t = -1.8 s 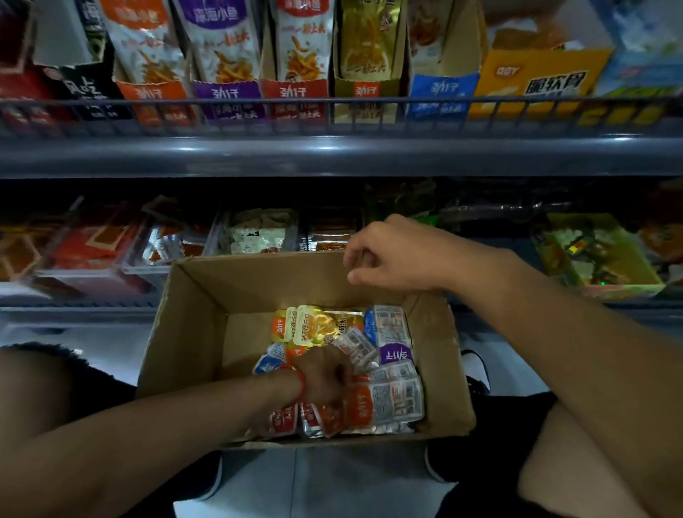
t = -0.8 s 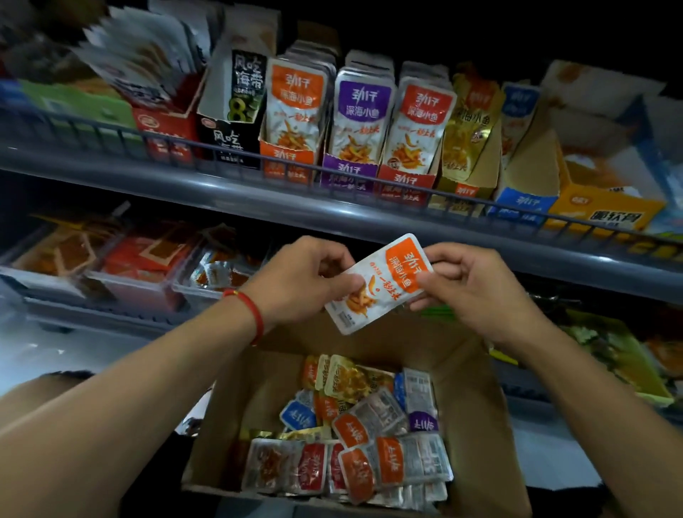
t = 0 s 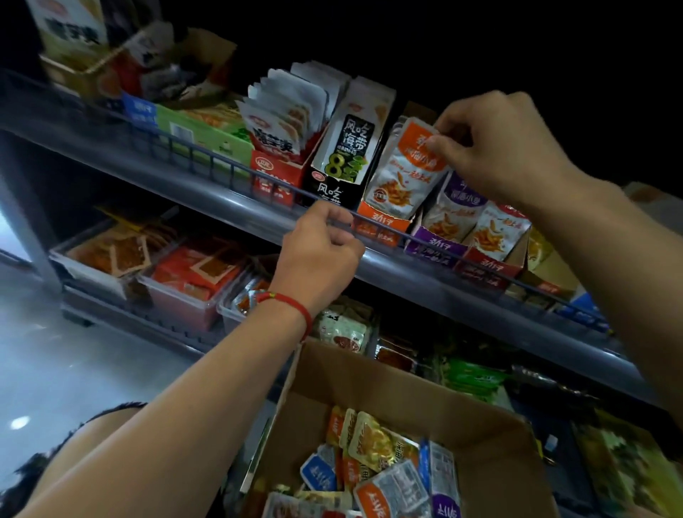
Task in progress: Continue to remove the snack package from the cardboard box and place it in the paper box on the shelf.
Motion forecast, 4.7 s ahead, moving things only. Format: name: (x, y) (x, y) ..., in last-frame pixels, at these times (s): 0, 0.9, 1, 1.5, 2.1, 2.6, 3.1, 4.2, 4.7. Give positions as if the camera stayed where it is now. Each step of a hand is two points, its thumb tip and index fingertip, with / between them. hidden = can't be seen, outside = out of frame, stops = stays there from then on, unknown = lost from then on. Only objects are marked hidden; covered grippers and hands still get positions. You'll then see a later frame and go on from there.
orange and white snack packet: (406, 171) (398, 182) (397, 182) (403, 182) (403, 182) (403, 182) (403, 182) hidden hidden
orange and white snack packet: outside outside outside outside outside (440, 437) (449, 421) (426, 166) (398, 184)
left hand: (354, 234)/(353, 217) (360, 242)/(362, 224) (364, 247)/(367, 232) (380, 444)/(383, 423) outside (447, 427)/(449, 435) (453, 398)/(449, 401) (342, 235)/(341, 222) (345, 234)/(342, 219)
right hand: (430, 132)/(436, 123) (434, 141)/(438, 130) (436, 159)/(438, 147) (450, 436)/(444, 423) (475, 460)/(458, 428) (456, 480)/(444, 432) (480, 410)/(466, 394) (461, 124)/(461, 111) (416, 145)/(425, 135)

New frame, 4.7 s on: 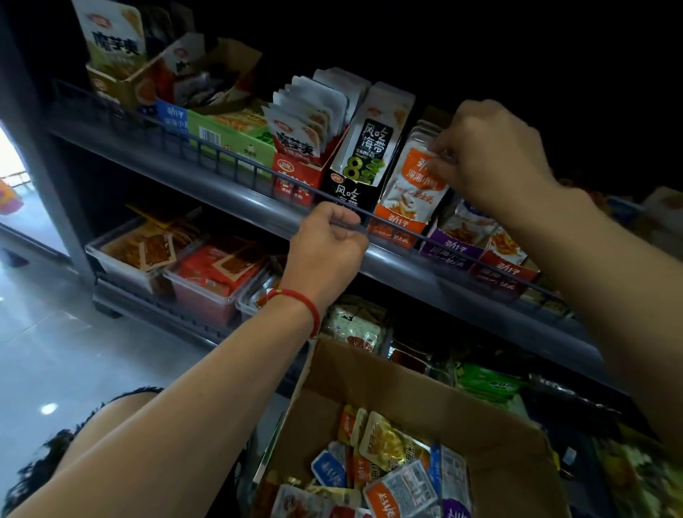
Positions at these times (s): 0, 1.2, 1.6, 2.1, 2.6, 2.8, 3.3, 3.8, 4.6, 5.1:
red and white snack packet: (312, 505) (312, 505) outside (454, 451) (521, 371) (609, 260) (528, 223) (520, 225) (525, 236) (525, 236)
left hand: (361, 234)/(359, 220) (375, 509)/(387, 500) (341, 513)/(353, 499) (487, 416)/(470, 401) (480, 324)/(476, 323) (448, 301)/(447, 293) (440, 296)/(442, 281) (441, 299)/(442, 284) (418, 370)/(427, 363) unknown
right hand: (433, 148)/(442, 139) (473, 483)/(456, 454) (477, 485)/(458, 454) (483, 424)/(480, 418) (579, 359)/(569, 356) outside/(678, 237) (570, 195)/(566, 192) (549, 211)/(561, 186) (558, 281)/(548, 268) (485, 433)/(469, 418)

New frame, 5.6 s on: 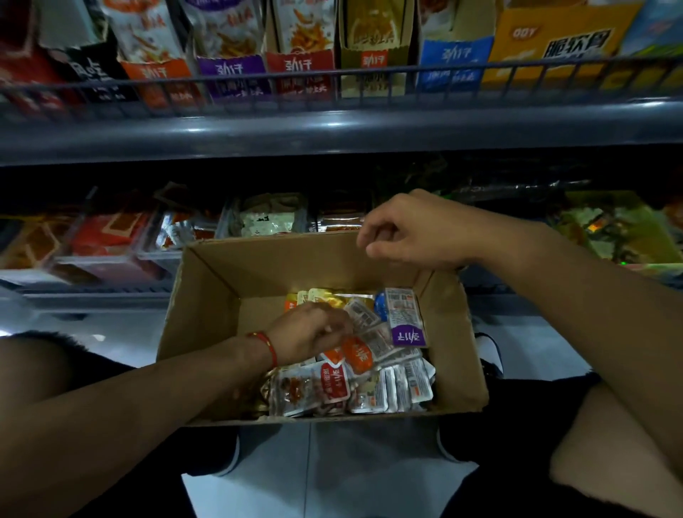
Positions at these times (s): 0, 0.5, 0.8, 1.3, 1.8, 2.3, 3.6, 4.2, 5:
orange and white snack packet: (374, 346) (375, 345) (355, 285) (285, 223) (138, 0) outside (126, 6) stops
orange and white snack packet: (357, 318) (357, 318) (357, 318) (357, 318) (357, 318) (357, 318) (346, 330) (345, 313) (298, 208)
left hand: (347, 331)/(349, 335) (359, 344)/(374, 336) (326, 259)/(334, 261) (272, 212)/(275, 198) (138, 110)/(142, 76) (153, 122)/(152, 92) (314, 349)/(346, 322) (335, 304)/(347, 304) (277, 206)/(278, 183)
right hand: (365, 245)/(355, 243) (369, 251)/(360, 246) (353, 271)/(345, 259) (284, 228)/(286, 207) outside outside (340, 205)/(332, 205) (344, 222)/(333, 220) (310, 183)/(303, 174)

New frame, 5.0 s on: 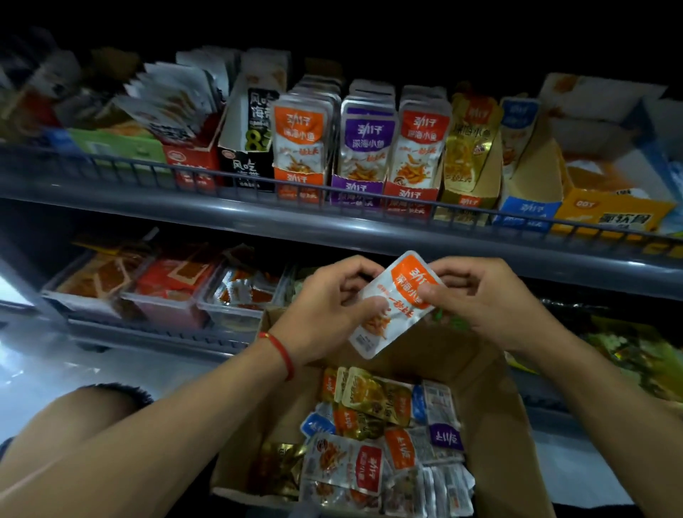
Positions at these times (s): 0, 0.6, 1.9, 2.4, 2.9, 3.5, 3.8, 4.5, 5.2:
orange and white snack packet: (396, 303) (307, 120) (299, 140) stops
red and white snack packet: (343, 465) (343, 465) (343, 465) (358, 429) (373, 395) (415, 317) (444, 268) (427, 140) (419, 149)
left hand: (384, 300)/(387, 281) (310, 226)/(311, 204) (338, 294)/(352, 273) unknown
right hand: (420, 289)/(412, 279) (327, 91)/(326, 76) (364, 250)/(354, 244) (425, 354)/(416, 343) (442, 367)/(438, 363) (458, 293)/(460, 290) (495, 258)/(497, 251) (454, 100)/(453, 87) (433, 118)/(438, 90)

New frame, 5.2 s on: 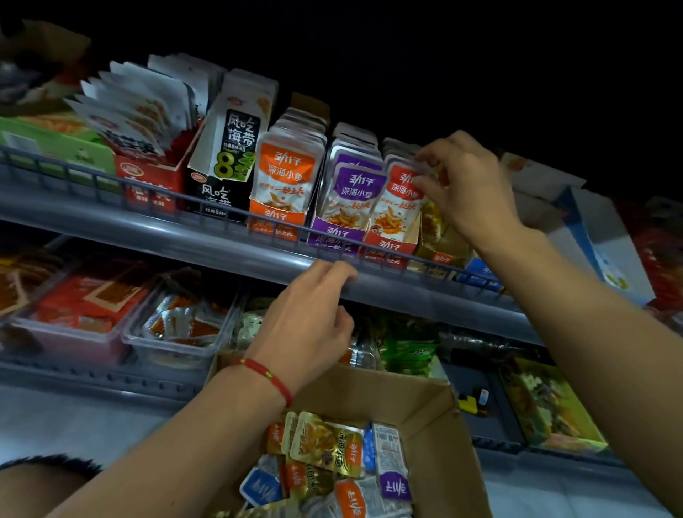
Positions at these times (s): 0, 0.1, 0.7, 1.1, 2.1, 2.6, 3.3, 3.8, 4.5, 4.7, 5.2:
gold snack packet: (327, 444) (327, 444) (327, 444) (337, 446) (370, 417) (472, 290) (445, 210) (441, 204) stops
left hand: (348, 301)/(359, 268) (348, 304)/(360, 274) (325, 430)/(336, 417) (318, 464)/(341, 434) (362, 463)/(369, 381) (372, 319)/(370, 278) (353, 302)/(357, 252) (353, 304)/(357, 253) (353, 315)/(358, 267) (359, 350)/(370, 318) (361, 475)/(366, 458)
right hand: (416, 177)/(422, 151) (419, 181)/(425, 156) (401, 398)/(394, 387) (402, 401)/(394, 390) (401, 404)/(398, 391) (521, 278)/(523, 269) (456, 187)/(451, 175) (455, 191)/(459, 163) (464, 191)/(472, 161) (480, 235)/(478, 215) (440, 361)/(431, 350)

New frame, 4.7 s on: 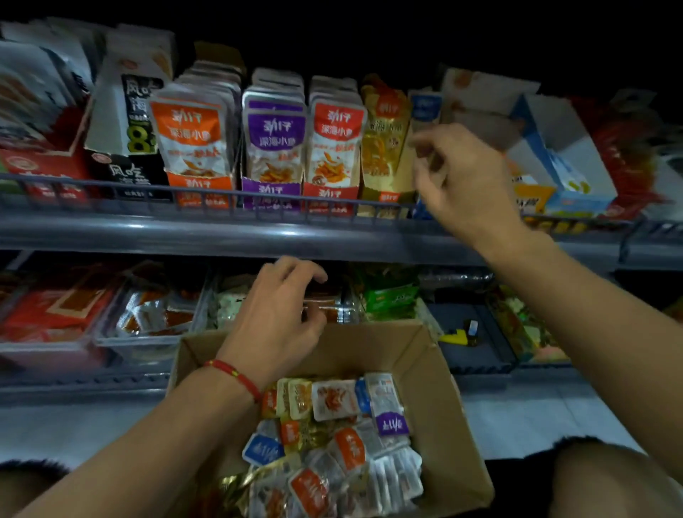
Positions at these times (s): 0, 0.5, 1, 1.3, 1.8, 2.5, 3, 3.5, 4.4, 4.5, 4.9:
purple and white snack packet: (385, 405) (385, 405) (388, 415) (383, 387) (337, 325) (282, 121) (272, 144) (272, 145) (279, 141) stops
left hand: (318, 307)/(323, 272) (353, 421)/(357, 405) (403, 434)/(399, 427) (383, 354)/(386, 359) (338, 288)/(342, 282) (268, 235)/(278, 213) (274, 238)/(281, 209) (270, 237)/(281, 209) (327, 406)/(328, 386) (320, 417)/(322, 389) (328, 392)/(324, 389)
right hand: (419, 162)/(416, 141) (404, 301)/(395, 292) (415, 300)/(407, 299) (404, 360)/(389, 342) (368, 304)/(366, 288) (292, 90)/(293, 65) (279, 110)/(285, 87) (276, 108)/(284, 82) (387, 318)/(379, 312) (390, 323)/(380, 316) (395, 329)/(384, 321)

